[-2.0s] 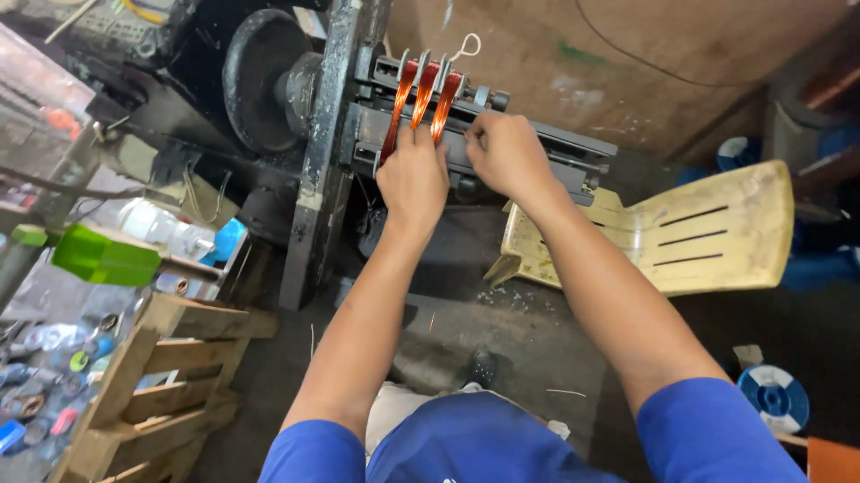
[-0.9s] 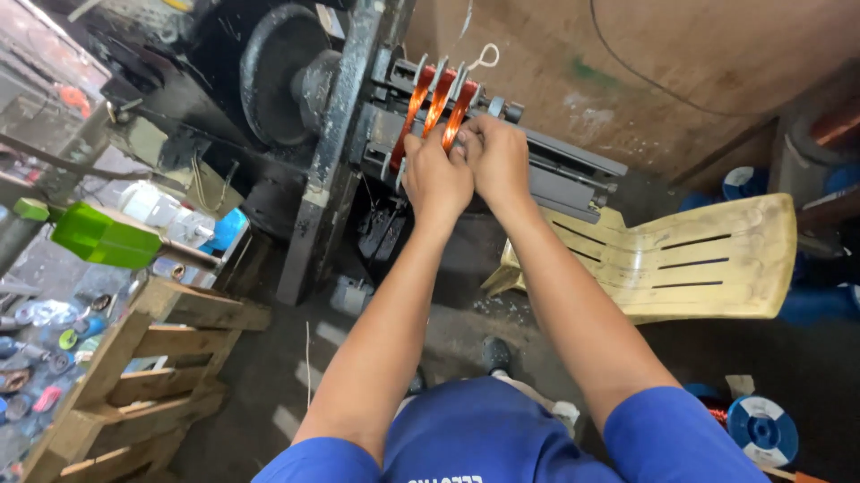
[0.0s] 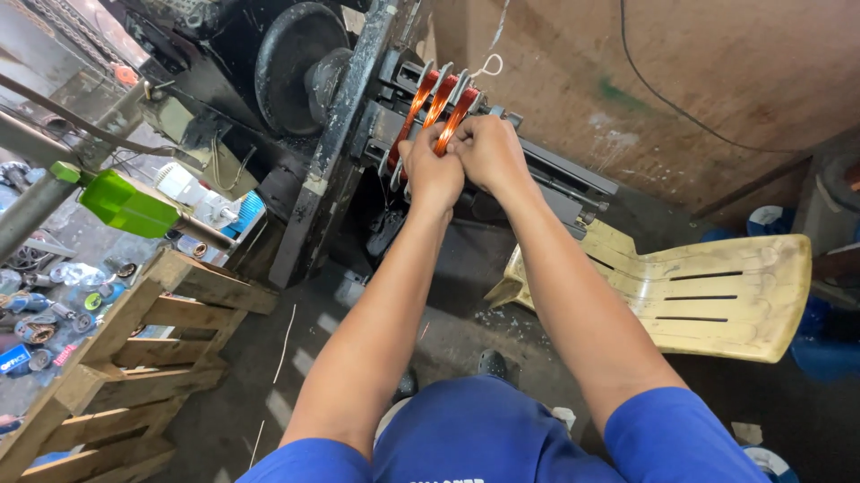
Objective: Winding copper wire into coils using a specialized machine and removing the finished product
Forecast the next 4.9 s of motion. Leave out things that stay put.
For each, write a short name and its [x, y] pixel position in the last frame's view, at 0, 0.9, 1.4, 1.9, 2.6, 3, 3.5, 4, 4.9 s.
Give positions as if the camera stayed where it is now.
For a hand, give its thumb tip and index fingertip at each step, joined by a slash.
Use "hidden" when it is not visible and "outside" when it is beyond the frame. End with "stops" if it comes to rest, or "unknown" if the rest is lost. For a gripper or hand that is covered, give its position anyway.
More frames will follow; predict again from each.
copper wire coil bundle with white tie: [435, 114] [436, 112] [421, 112] [432, 116] [435, 112] [430, 115] [425, 119] [439, 133] [439, 133]
perforated metal bar with grooved coil former: [507, 121] [507, 121] [507, 121] [507, 121] [507, 121] [507, 121] [507, 121] [507, 121] [469, 110]
winding machine rotating crossbar with two arms: [349, 107] [349, 107] [349, 107] [349, 107] [349, 107] [349, 107] [349, 107] [357, 89] [362, 96]
left hand: [453, 149]/[443, 129] [446, 149]/[441, 144] [446, 156]/[441, 150] [439, 154]/[438, 143] [445, 155]/[440, 154] [448, 160]/[436, 154] [444, 151]/[440, 160] [374, 195]/[346, 167] [329, 215]/[316, 180]
right hand: [451, 141]/[451, 146] [458, 145]/[462, 152] [440, 131]/[449, 124] [453, 110]/[475, 100] [459, 144]/[463, 131] [446, 142]/[443, 135] [450, 152]/[454, 139] [509, 124]/[517, 104] [514, 146]/[523, 120]

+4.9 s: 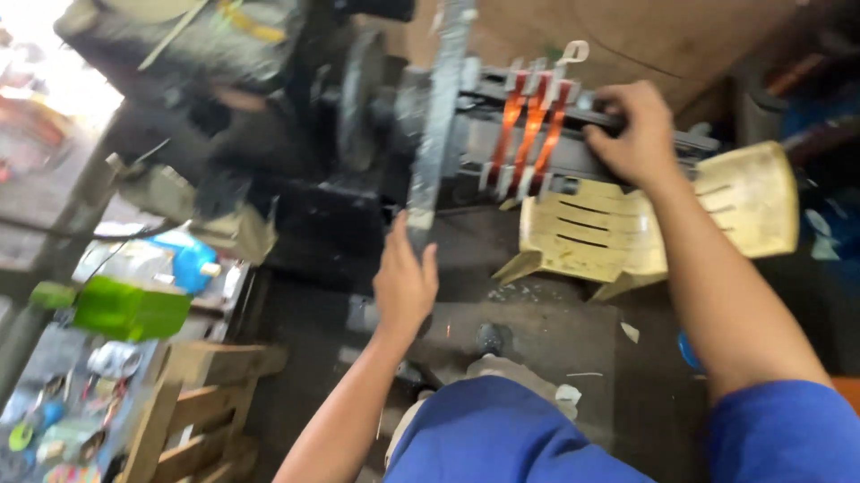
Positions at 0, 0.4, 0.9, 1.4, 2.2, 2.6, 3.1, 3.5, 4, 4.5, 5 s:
copper wire coil bundle with white tie: [531, 134] [531, 134] [531, 134] [549, 139] [529, 133] [526, 142] [544, 119] [570, 121] [571, 118] [562, 121] [555, 127]
left hand: [430, 247]/[402, 215] [427, 244]/[397, 218] [426, 242]/[398, 216] [569, 127]/[571, 112] [587, 79]/[579, 78] [587, 78]/[584, 75] [531, 50]/[551, 25] [587, 75]/[592, 63] [586, 65]/[591, 56] [580, 59]/[596, 51] [582, 64]/[587, 60]
right hand: [594, 129]/[602, 102] [622, 116]/[601, 97] [620, 103]/[589, 106] [609, 100]/[622, 104] [611, 77]/[583, 81] [722, 26]/[727, 29] [614, 72]/[599, 58] [606, 10]/[616, 3] [615, 21]/[609, 31] [591, 27]/[599, 32] [584, 67]/[577, 74]

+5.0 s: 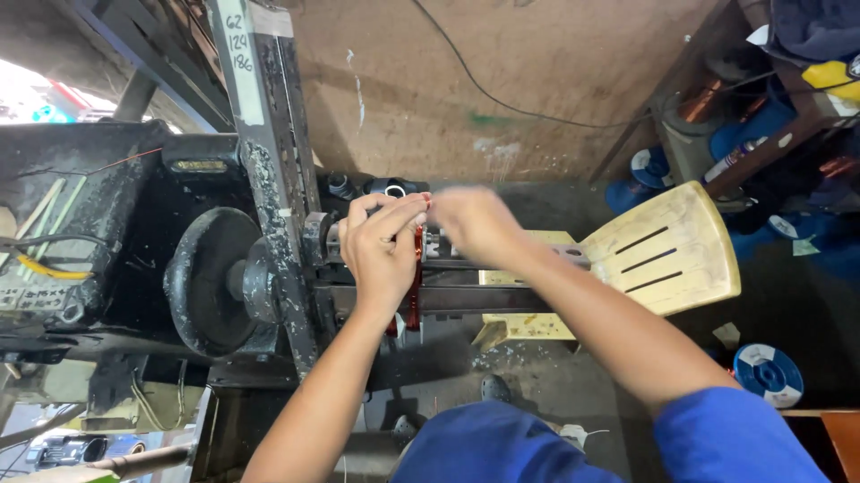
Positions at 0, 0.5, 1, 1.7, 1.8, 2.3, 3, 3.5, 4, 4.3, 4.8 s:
copper wire coil bundle with white tie: [414, 275] [408, 290] [400, 262] [400, 262] [400, 262] [400, 262] [400, 262] [400, 262] [400, 262] [400, 262] [405, 269]
perforated metal bar with grooved coil former: [441, 244] [441, 244] [441, 244] [441, 244] [441, 244] [441, 244] [441, 244] [465, 247] [480, 245] [500, 243] [474, 237]
narrow metal bar with grooved coil former: [437, 317] [437, 317] [437, 317] [437, 317] [437, 317] [453, 319] [472, 315] [542, 303] [542, 303] [542, 303] [492, 306]
winding machine rotating crossbar with two arms: [293, 275] [293, 275] [293, 275] [290, 271] [285, 279] [269, 306] stops
left hand: [423, 212]/[426, 208] [426, 213]/[423, 214] [404, 235]/[392, 224] [337, 378]/[330, 369] [388, 361]/[351, 348] [446, 307]/[355, 318] [417, 293]/[363, 321] [427, 225]/[349, 230] [437, 222]/[374, 235] [414, 302]/[414, 323] [430, 300]/[423, 278]
right hand: [434, 205]/[431, 212] [426, 193]/[418, 197] [454, 185]/[439, 171] [578, 274]/[550, 281] [576, 276]/[547, 284] [554, 288]/[529, 292] [547, 284]/[541, 287] [577, 258]/[560, 270] [569, 255]/[558, 269] [569, 266]/[509, 222] [458, 274]/[461, 250]

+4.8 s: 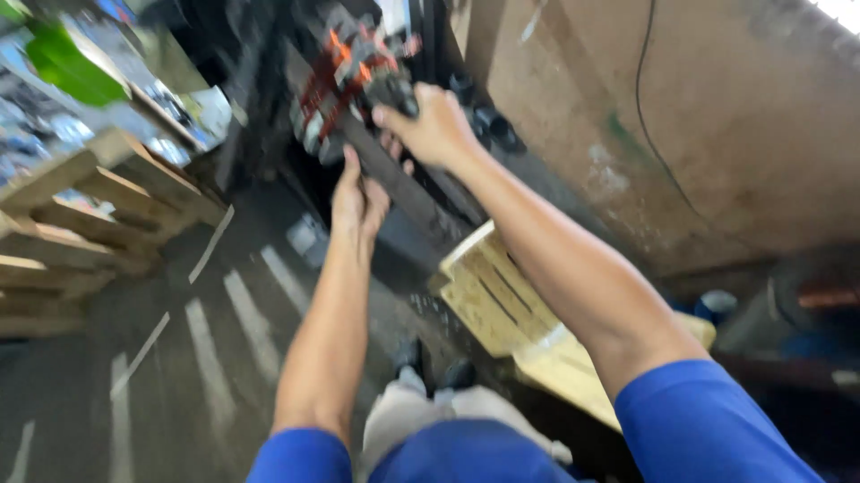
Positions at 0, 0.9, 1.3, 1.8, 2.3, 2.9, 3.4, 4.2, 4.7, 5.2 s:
copper wire coil bundle with white tie: [339, 83] [535, 278] [544, 269] [570, 214] [622, 186] [573, 213] [557, 190] [579, 233] [557, 264] [509, 225]
perforated metal bar with grooved coil former: [400, 102] [575, 315] [569, 301] [579, 240] [641, 209] [598, 237] [584, 216] [605, 247] [571, 282] [608, 269]
narrow metal bar with grooved coil former: [370, 174] [549, 353] [554, 336] [562, 319] [487, 306] [391, 201] [379, 186] [355, 165] stops
left hand: [354, 147]/[376, 137] [542, 311]/[532, 308] [579, 307]/[564, 305] [574, 312]/[559, 310] [481, 298]/[487, 297] [363, 161]/[399, 157] [357, 154]/[390, 148] [534, 232]/[544, 257] [548, 260]/[546, 273] [502, 241]/[497, 257]
right hand: [366, 121]/[399, 121] [554, 328]/[571, 304] [551, 315]/[575, 290] [561, 248]/[587, 235] [620, 216]/[643, 204] [580, 247]/[600, 242] [565, 224]/[585, 220] [596, 259]/[610, 256] [571, 309]/[589, 281] [601, 316]/[613, 286]

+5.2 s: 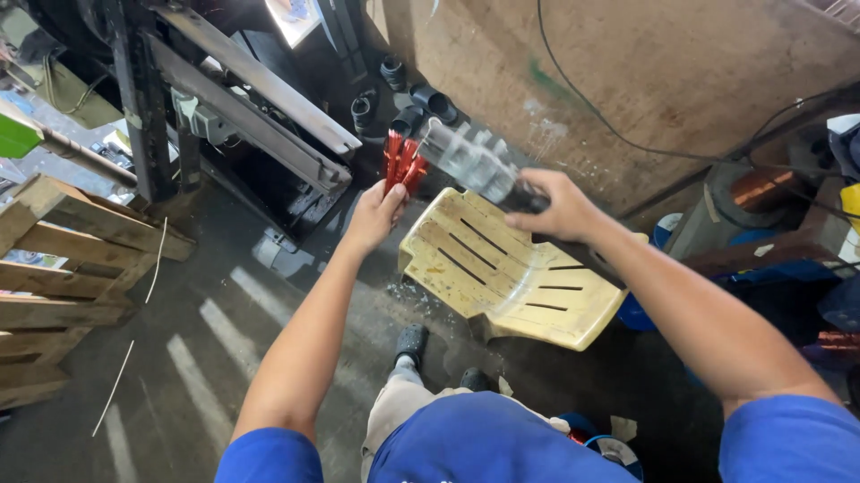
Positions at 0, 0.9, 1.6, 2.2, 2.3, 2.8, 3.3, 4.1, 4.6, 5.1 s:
copper wire coil bundle with white tie: [402, 164] [376, 173] [436, 188] [564, 330] [586, 391] outside outside outside outside outside
perforated metal bar with grooved coil former: [517, 192] [297, 62] [283, 85] [283, 85] [283, 85] hidden hidden hidden hidden hidden
left hand: [405, 183]/[407, 200] [370, 204]/[364, 221] [414, 169]/[414, 193] [552, 287]/[527, 312] [576, 346]/[549, 363] outside outside outside outside outside
right hand: [499, 227]/[508, 197] [238, 75]/[264, 76] [495, 190]/[500, 162] [606, 316]/[616, 323] [626, 379]/[635, 390] outside outside outside outside outside

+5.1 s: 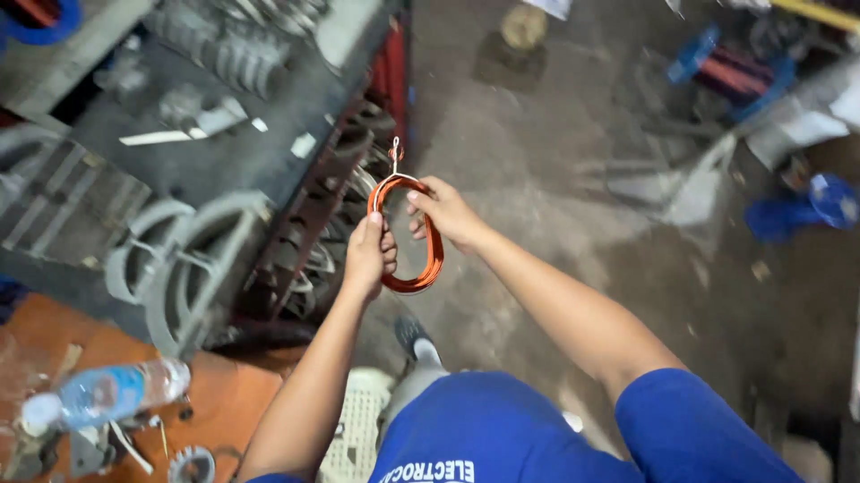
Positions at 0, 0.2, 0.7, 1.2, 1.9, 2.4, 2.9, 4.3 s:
copper wire coil bundle with white tie: [404, 233] [347, 176] [291, 165] [271, 154] [283, 168] [308, 161] [343, 118] outside
left hand: [373, 215]/[386, 228] [310, 166]/[328, 172] [276, 159]/[253, 175] [271, 167]/[244, 193] [292, 189]/[294, 199] [308, 185]/[314, 184] [372, 116]/[352, 115] outside
right hand: [408, 196]/[406, 190] [346, 144]/[345, 132] [262, 142]/[247, 143] [259, 132]/[220, 123] [300, 148]/[293, 143] [324, 143]/[325, 142] [338, 127]/[353, 134] outside

